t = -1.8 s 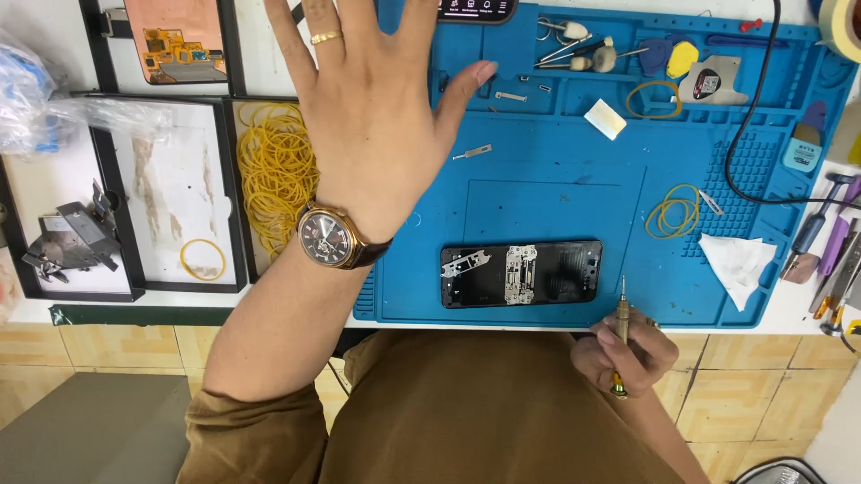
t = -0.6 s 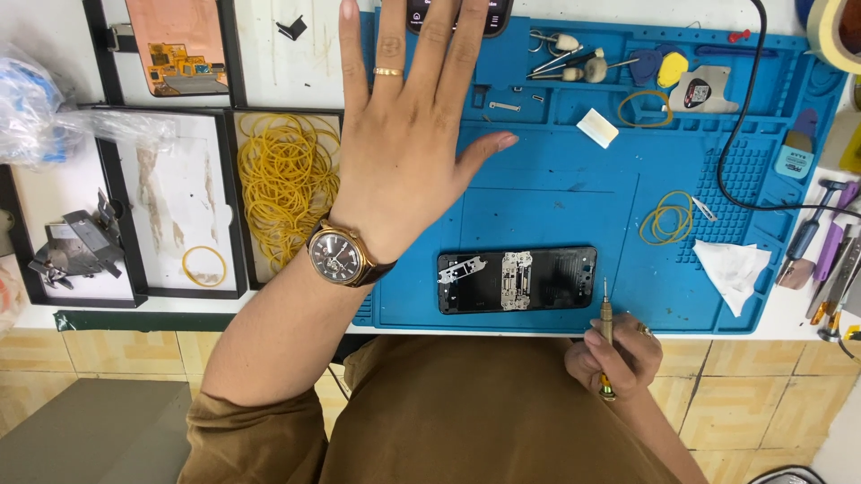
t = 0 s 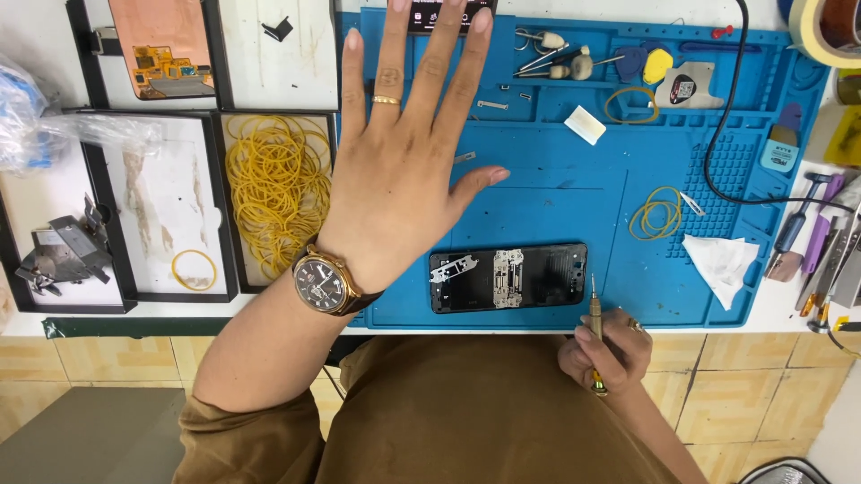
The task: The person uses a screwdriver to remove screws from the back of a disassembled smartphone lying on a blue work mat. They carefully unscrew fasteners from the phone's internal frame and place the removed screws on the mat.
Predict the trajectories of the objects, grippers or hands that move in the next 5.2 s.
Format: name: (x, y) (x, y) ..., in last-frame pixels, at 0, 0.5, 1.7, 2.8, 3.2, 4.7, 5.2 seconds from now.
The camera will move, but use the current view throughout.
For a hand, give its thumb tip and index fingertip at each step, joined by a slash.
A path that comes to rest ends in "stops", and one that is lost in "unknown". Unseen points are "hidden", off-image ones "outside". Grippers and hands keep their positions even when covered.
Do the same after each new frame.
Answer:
left hand: (516, 163)/(483, 25) (515, 166)/(487, 28) (507, 169)/(489, 35) (502, 167)/(492, 35) (500, 167)/(495, 38) (493, 176)/(493, 55) (491, 175)/(479, 50)
right hand: (588, 324)/(585, 331) (586, 334)/(585, 335) (582, 328)/(584, 331) (587, 337)/(580, 333) (585, 341)/(580, 331) (578, 345)/(580, 334) (575, 345)/(578, 335)

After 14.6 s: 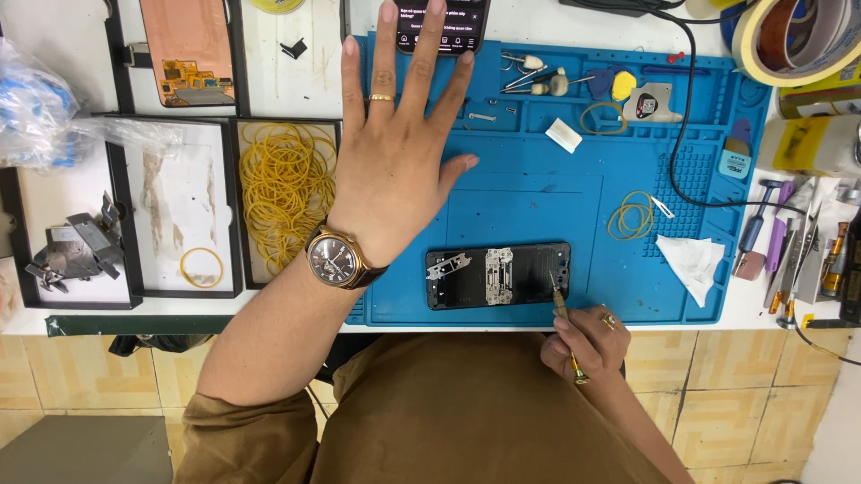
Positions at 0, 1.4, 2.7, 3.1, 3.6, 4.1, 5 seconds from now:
left hand: (474, 152)/(472, 49) (470, 152)/(482, 71) (452, 92)/(433, 104) (433, 88)/(421, 105) (433, 87)/(423, 102) (437, 90)/(426, 106) (452, 46)/(450, 60)

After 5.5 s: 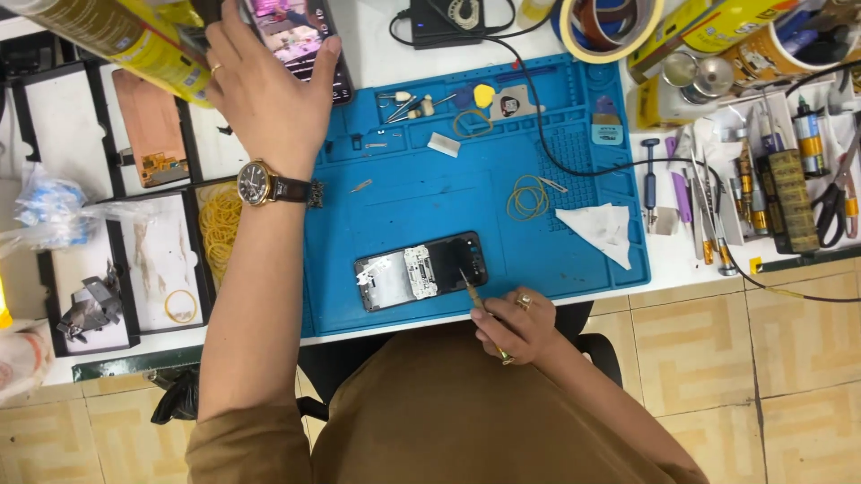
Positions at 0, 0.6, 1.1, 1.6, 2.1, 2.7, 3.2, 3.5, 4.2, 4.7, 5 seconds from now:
gold precision screwdriver: (484, 316) (507, 322) (512, 322) (510, 322) (521, 320) (544, 290) (434, 233) (401, 244) (400, 292) stops
left hand: (333, 32)/outside (346, 31)/(257, 6) (349, 33)/(270, 2) (350, 32)/(269, 5) (383, 71)/(258, 41) (367, 283)/(349, 255) (361, 292)/(360, 280) (355, 290)/(350, 274) (365, 291)/(356, 282) (358, 292)/(357, 289) (356, 292)/(353, 291)
right hand: (482, 334)/(474, 313) (502, 336)/(502, 325) (507, 337)/(505, 323) (503, 337)/(501, 323) (517, 333)/(508, 319) (555, 296)/(542, 280) (422, 232)/(427, 233) (389, 248)/(395, 238) (397, 289)/(387, 284) (400, 287)/(393, 284) (401, 287)/(395, 284)

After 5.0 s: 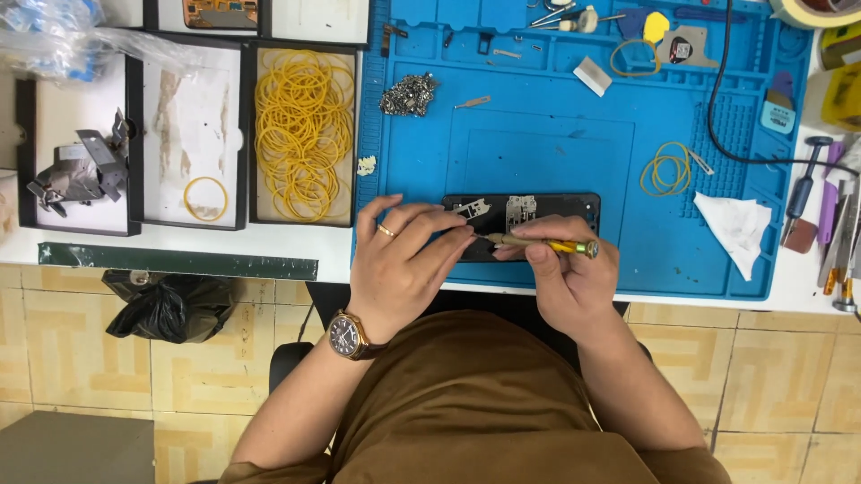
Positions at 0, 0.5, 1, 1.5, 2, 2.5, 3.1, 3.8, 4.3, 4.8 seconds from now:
gold precision screwdriver: (535, 242) (533, 245) (529, 246) (523, 248) (524, 260) (521, 260) (526, 254) (524, 253) (524, 253) (534, 254)
left hand: (469, 235)/(470, 232) (461, 237)/(461, 234) (458, 237)/(460, 235) (459, 236)/(460, 236) (462, 239)/(462, 239) (460, 240)/(464, 239) (463, 243)/(464, 240) (461, 240)/(463, 238) (463, 241)/(464, 239) (477, 252)/(474, 237)
right hand: (540, 241)/(523, 237) (537, 243)/(517, 237) (531, 245)/(517, 238) (528, 247)/(514, 240) (521, 253)/(509, 241) (511, 256)/(506, 244) (528, 250)/(516, 242) (525, 249)/(514, 240) (523, 250)/(513, 242) (544, 252)/(524, 242)

